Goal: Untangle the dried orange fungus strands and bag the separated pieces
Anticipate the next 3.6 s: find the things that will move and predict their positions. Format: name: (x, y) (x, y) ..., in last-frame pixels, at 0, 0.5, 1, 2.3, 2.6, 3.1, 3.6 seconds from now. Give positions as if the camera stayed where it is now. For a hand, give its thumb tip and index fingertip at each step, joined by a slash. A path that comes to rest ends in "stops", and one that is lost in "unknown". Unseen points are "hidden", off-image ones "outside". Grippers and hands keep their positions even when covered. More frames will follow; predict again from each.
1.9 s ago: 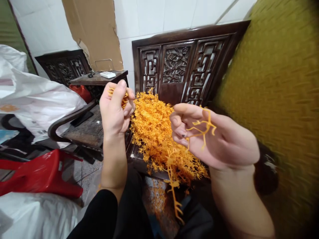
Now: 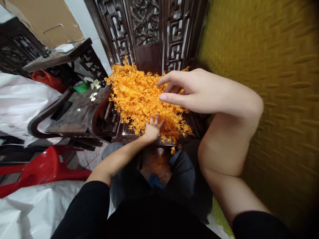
tangled pile of orange strands: (145, 103) (151, 92) hidden (143, 94) (143, 98) (139, 96) (135, 95)
left hand: (160, 133)/(164, 119) (156, 82)/(153, 70) unknown
right hand: (160, 97)/(155, 86) (169, 89)/(168, 77) (164, 89)/(163, 77) (153, 113)/(152, 102) (157, 88)/(155, 81) (161, 74)/(156, 71) (153, 69)/(163, 49)

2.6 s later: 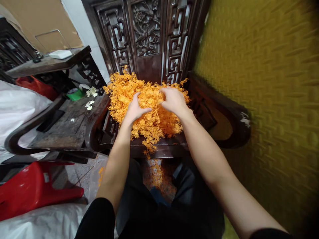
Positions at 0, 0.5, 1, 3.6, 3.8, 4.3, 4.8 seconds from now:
long branched orange strand: hidden hidden hidden outside outside (127, 48) (186, 6)
left hand: (150, 108)/(141, 93) (141, 100)/(132, 92) (140, 89)/(126, 71) (142, 120)/(141, 106) (148, 120)/(143, 108) (138, 90)/(137, 96) (141, 97)/(139, 97)
right hand: (161, 99)/(159, 92) (169, 87)/(163, 84) (164, 82)/(175, 63) unknown

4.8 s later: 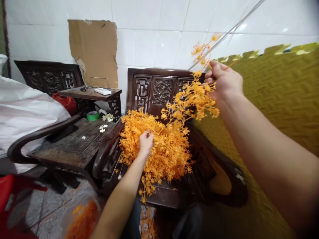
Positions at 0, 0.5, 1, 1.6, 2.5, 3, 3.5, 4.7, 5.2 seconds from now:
long branched orange strand: (194, 96) (192, 103) (190, 112) (240, 110) (183, 107) (187, 92) (162, 112) (186, 139) (174, 136)
left hand: (154, 134)/(152, 133) (152, 135)/(150, 137) (186, 150)/(172, 125) (172, 129)/(165, 130) (185, 130)/(183, 128) (168, 110)/(168, 112) (148, 101)/(156, 101) (179, 123)/(176, 124) (177, 119)/(174, 122)

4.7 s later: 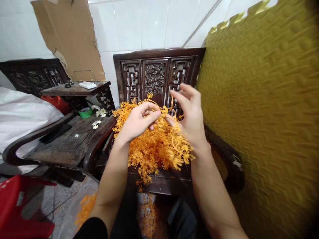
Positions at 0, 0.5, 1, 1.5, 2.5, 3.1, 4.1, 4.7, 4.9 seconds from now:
long branched orange strand: (170, 129) (156, 127) (165, 145) (163, 145) (158, 143) (163, 144) (166, 143) (161, 140) (160, 138)
left hand: (161, 112)/(160, 113) (158, 108)/(156, 111) (156, 121)/(161, 119) (163, 125)/(164, 120) (154, 124)/(157, 121) (159, 129)/(161, 127) (142, 109)/(140, 106) (165, 130)/(164, 118) (160, 120)/(159, 121)
right hand: (164, 114)/(167, 95) (165, 122)/(160, 120) (175, 128)/(165, 129) (166, 124)/(168, 118) (164, 127)/(161, 124) (161, 132)/(160, 134) (168, 122)/(167, 125) (164, 126)/(163, 123) (163, 125)/(165, 124)

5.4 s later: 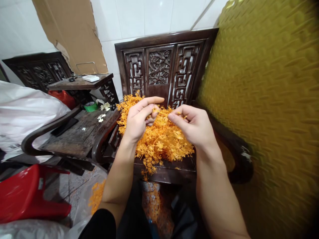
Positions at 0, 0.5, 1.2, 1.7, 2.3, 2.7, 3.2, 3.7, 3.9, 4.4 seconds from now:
long branched orange strand: (165, 129) (178, 120) (163, 119) (166, 112) (188, 110) (176, 109) (170, 103) (182, 102) (206, 96) (173, 104)
handful of orange pieces: (152, 113) hidden hidden hidden hidden (161, 116) hidden hidden hidden hidden
left hand: (156, 105)/(162, 101) (146, 98)/(149, 93) (171, 105)/(164, 117) (176, 110)/(160, 124) (177, 116)/(165, 128) (163, 107)/(166, 104) (176, 109)/(164, 122) (180, 114)/(172, 127) (174, 113)/(167, 127) (163, 102)/(167, 111)
right hand: (166, 115)/(172, 121) (182, 109)/(183, 114) (169, 110)/(169, 113) (168, 108)/(171, 114) (189, 100)/(192, 107) (178, 106)/(176, 103) (171, 107)/(169, 109) (179, 100)/(179, 110) (206, 91)/(199, 106) (171, 107)/(171, 114)

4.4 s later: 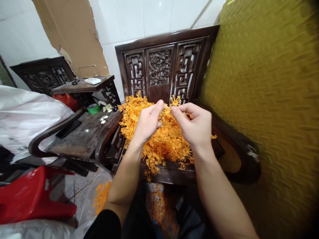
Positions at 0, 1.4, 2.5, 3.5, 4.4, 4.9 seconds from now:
long branched orange strand: (173, 104) (173, 144) hidden hidden hidden hidden
handful of orange pieces: hidden (115, 109) (102, 217) hidden hidden hidden
orange sprig with florets: hidden hidden hidden (194, 129) (180, 139) (177, 134)
left hand: (164, 102)/(168, 111) (123, 88)/(126, 107) (128, 157)/(130, 150) (175, 122)/(175, 120) (180, 139)/(181, 132) (176, 130)/(177, 130)
right hand: (172, 107)/(172, 114) (155, 137)/(167, 151) unknown

